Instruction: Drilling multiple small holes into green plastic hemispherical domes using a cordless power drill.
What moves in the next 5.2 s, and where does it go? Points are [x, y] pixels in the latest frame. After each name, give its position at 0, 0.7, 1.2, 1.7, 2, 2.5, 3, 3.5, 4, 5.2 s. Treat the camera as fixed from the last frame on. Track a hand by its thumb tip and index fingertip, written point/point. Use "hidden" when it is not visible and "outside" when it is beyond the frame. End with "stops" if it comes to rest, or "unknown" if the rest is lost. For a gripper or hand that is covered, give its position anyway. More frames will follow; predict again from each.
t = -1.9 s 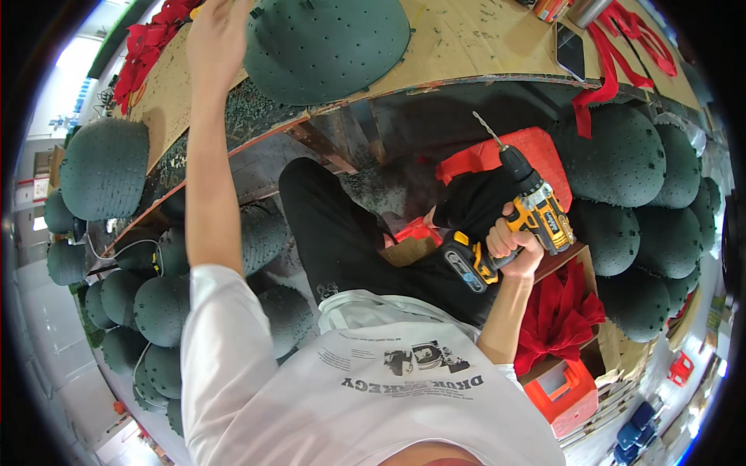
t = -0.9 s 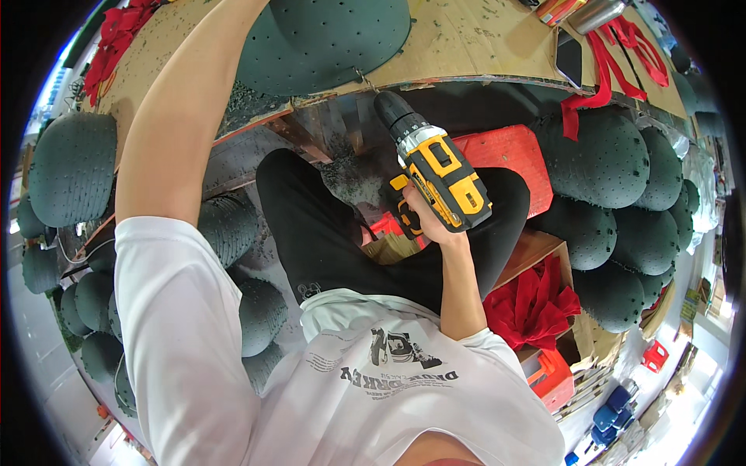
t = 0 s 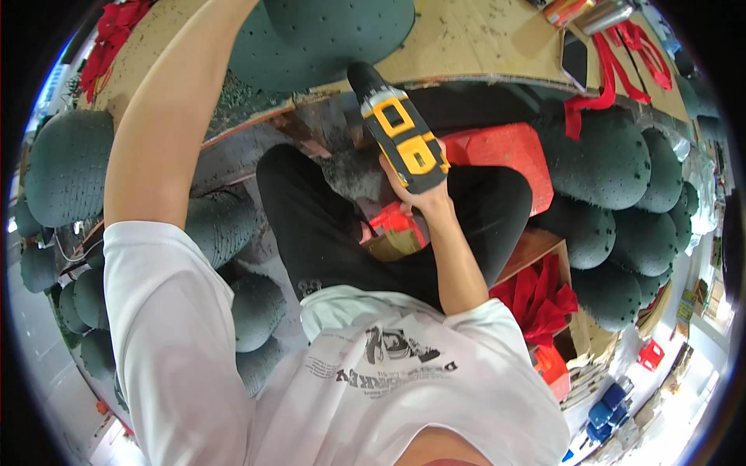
yellow and black cordless drill: [399, 134] [433, 165] [498, 163] [491, 101] [497, 96] [506, 55] [421, 19] [563, 105] [541, 237] [541, 225]
green perforated plastic dome: [323, 35] [326, 33] [335, 32] [336, 29] [340, 29] [335, 32] [325, 28] [322, 26] [319, 20] [323, 17]
right hand: [385, 158]/[385, 137] [404, 185]/[404, 172] [458, 189]/[459, 170] [457, 150]/[455, 133] [464, 141]/[462, 120] [478, 112]/[480, 73] [415, 70]/[428, 29] [518, 151]/[511, 114] [529, 249]/[521, 221] [530, 242]/[521, 217]

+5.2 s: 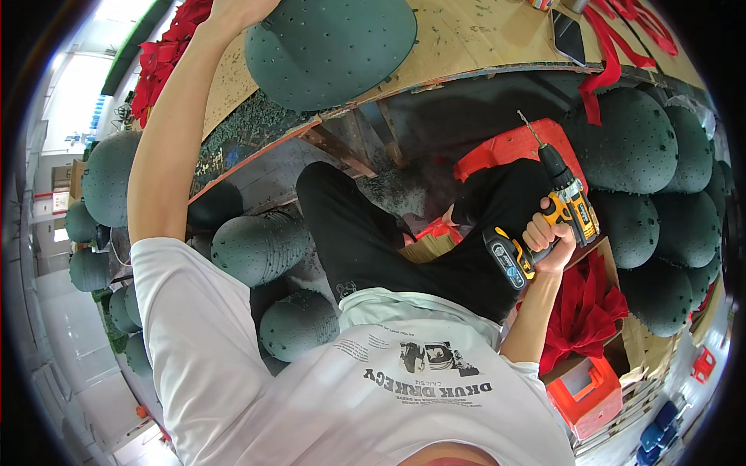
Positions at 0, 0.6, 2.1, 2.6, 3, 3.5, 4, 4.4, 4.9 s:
yellow and black cordless drill: [567, 207] [564, 207] [435, 198] [408, 162] [423, 175] [497, 155] [458, 90] [465, 85] [461, 59]
green perforated plastic dome: [331, 47] [333, 56] [350, 70] [351, 69] [354, 66] [359, 63] [360, 55] stops
right hand: [558, 227]/[546, 202] [544, 228]/[534, 201] [406, 212]/[414, 184] [392, 186]/[407, 163] [395, 201]/[402, 164] [459, 187]/[454, 165] [439, 142]/[432, 113] [449, 145]/[435, 116] [470, 122]/[439, 89]

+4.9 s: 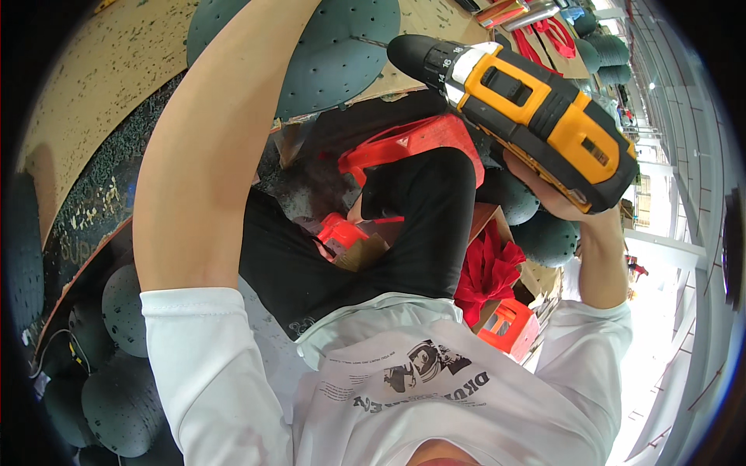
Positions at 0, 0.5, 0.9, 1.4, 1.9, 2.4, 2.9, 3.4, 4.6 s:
yellow and black cordless drill: [527, 116] [449, 72] [570, 172] [524, 205] [521, 205] stops
green perforated plastic dome: [321, 49] [305, 51] [309, 39] [322, 39] [320, 30] [320, 30] [320, 30] [320, 30] [307, 15]
left hand: outside outside outside outside [343, 185]/[348, 180] unknown
right hand: [512, 164]/[507, 137] [477, 123]/[471, 82] [532, 199]/[529, 153] [514, 218]/[506, 185] [514, 220]/[513, 189] [512, 220]/[510, 186] [511, 218]/[506, 185] [511, 216]/[506, 185] [510, 216]/[505, 194]

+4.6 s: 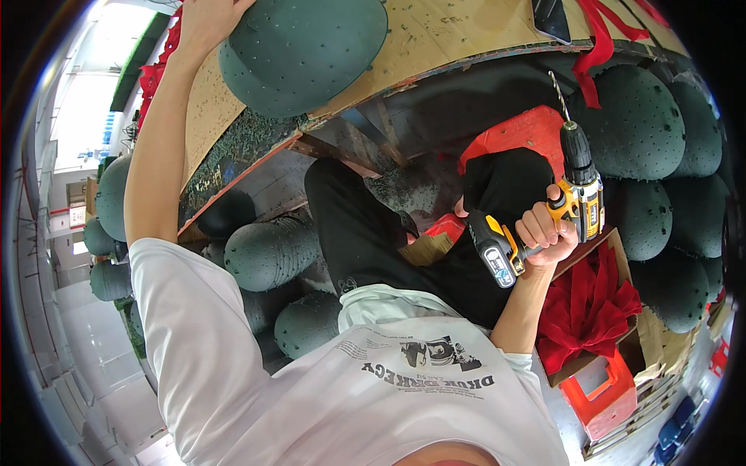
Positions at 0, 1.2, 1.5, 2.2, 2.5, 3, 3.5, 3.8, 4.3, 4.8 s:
yellow and black cordless drill: [578, 204] [434, 180] [434, 180] [423, 190] [387, 148] [436, 191] [450, 104] [435, 88] [429, 75] [413, 60]
green perforated plastic dome: [303, 51] [331, 72] [334, 71] [340, 71] [334, 68] [340, 67] [346, 62] [346, 60] [349, 61] [356, 59]
left hand: outside/[232, 4] outside outside outside outside outside stops
right hand: [564, 226]/[554, 191] [407, 201]/[407, 185] [406, 200]/[406, 186] [399, 208]/[402, 179] [385, 181]/[391, 156] [413, 208]/[406, 189] [430, 156]/[427, 131] [419, 144]/[411, 117] [415, 136]/[411, 108] [413, 132]/[399, 103]

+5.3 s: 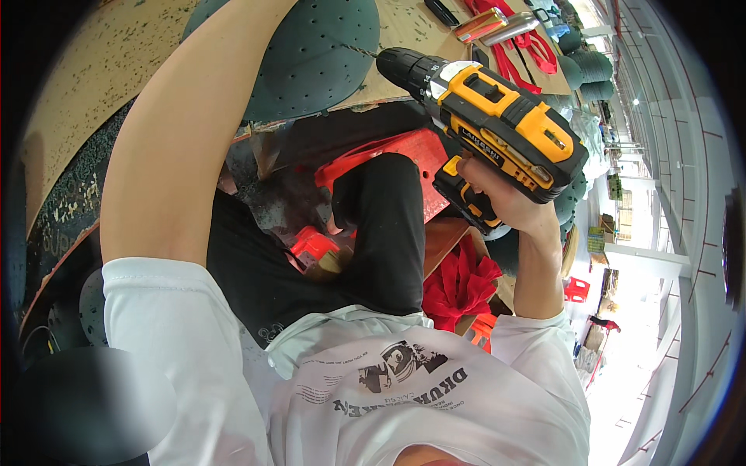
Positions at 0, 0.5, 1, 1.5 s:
yellow and black cordless drill: [492, 122] [496, 120] [419, 78] [520, 143]
right hand: [465, 163]/[468, 160] [464, 166]/[467, 140] [422, 128]/[432, 86] [484, 182]/[482, 148]

